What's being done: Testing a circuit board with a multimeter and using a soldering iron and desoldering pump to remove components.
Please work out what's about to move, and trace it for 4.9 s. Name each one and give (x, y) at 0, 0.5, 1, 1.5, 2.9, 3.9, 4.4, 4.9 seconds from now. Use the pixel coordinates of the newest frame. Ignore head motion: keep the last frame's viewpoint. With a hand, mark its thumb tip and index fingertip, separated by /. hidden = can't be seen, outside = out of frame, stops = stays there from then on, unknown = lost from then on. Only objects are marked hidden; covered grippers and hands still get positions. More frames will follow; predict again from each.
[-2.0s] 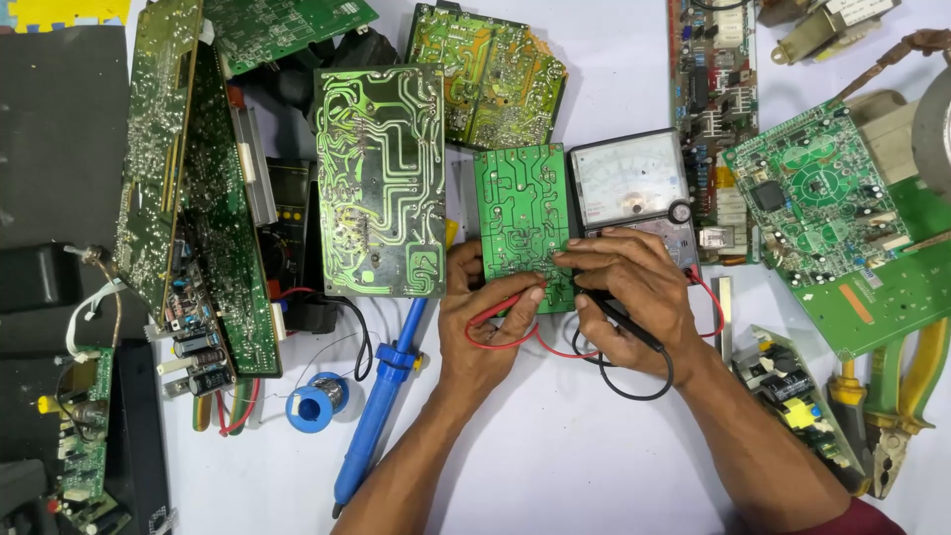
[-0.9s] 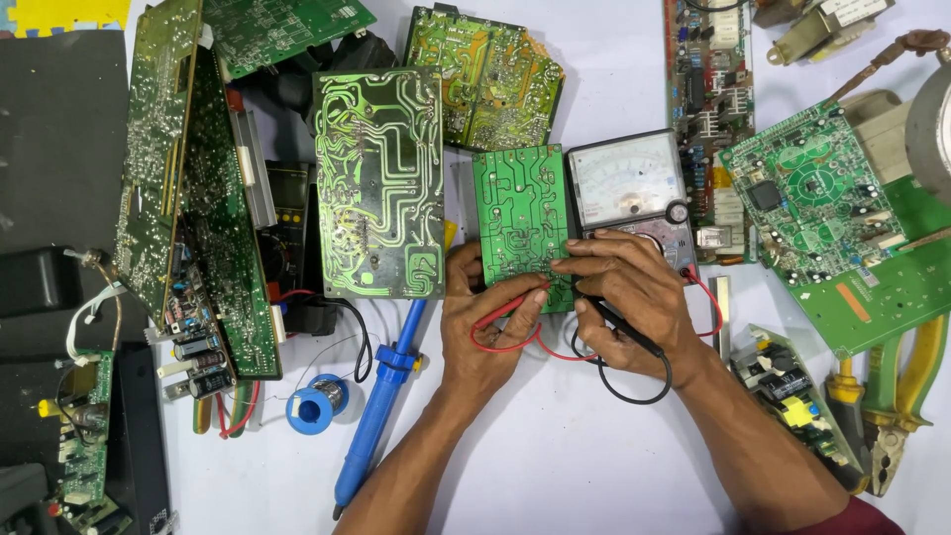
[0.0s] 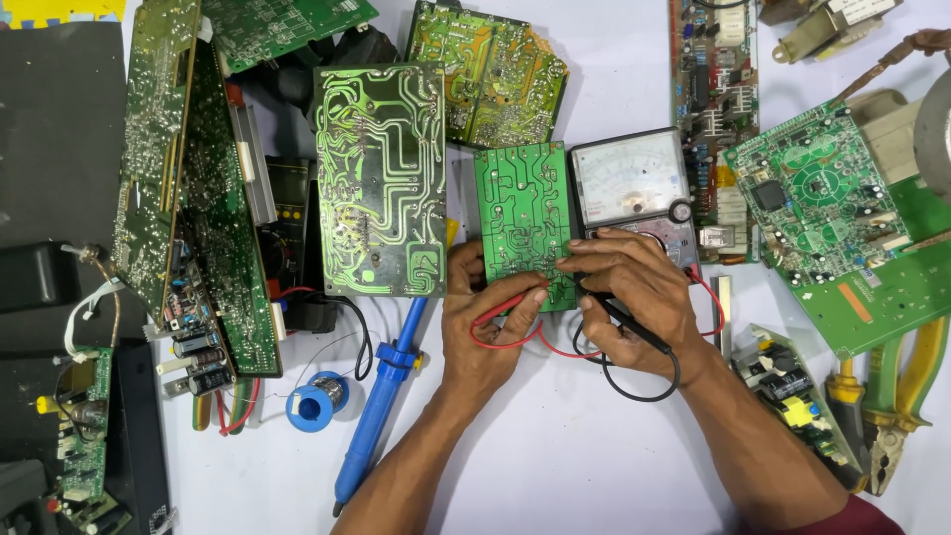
red multimeter probe: (501, 308) (500, 309) (489, 305) (485, 303) (471, 298) stops
black multimeter probe: (623, 318) (627, 319) (628, 321) (610, 318) (595, 313) stops
left hand: (542, 289)/(541, 277) (542, 294)/(543, 284) (534, 290)/(535, 280) (526, 287)/(527, 277) (512, 278)/(516, 273) stops
right hand: (577, 296)/(580, 299) (578, 300)/(581, 301) (578, 303)/(581, 301) (562, 296)/(564, 288) (554, 299)/(549, 280) stops

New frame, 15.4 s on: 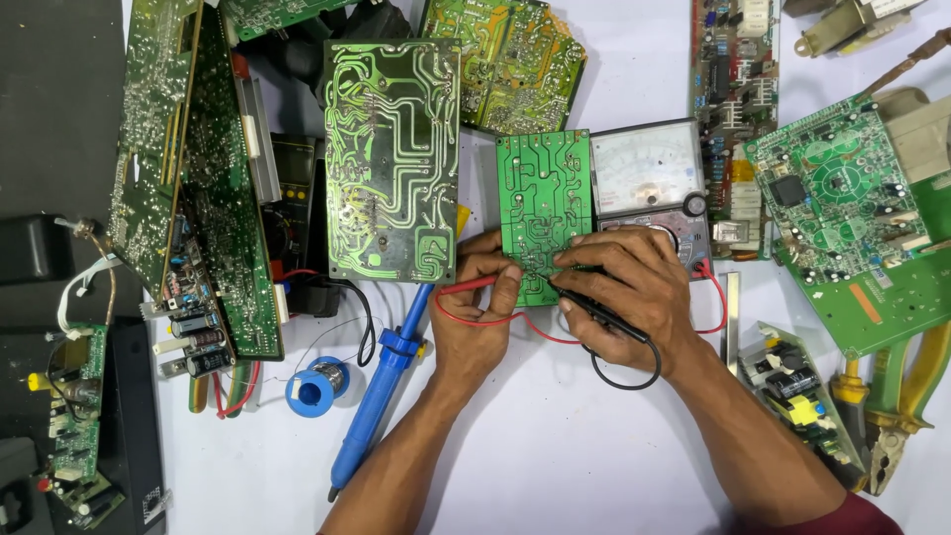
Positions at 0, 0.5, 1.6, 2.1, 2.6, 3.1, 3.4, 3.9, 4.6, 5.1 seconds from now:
right hand: (559, 298)/(554, 287) (560, 298)/(555, 287) (572, 288)/(566, 281) (565, 283)/(562, 273) stops

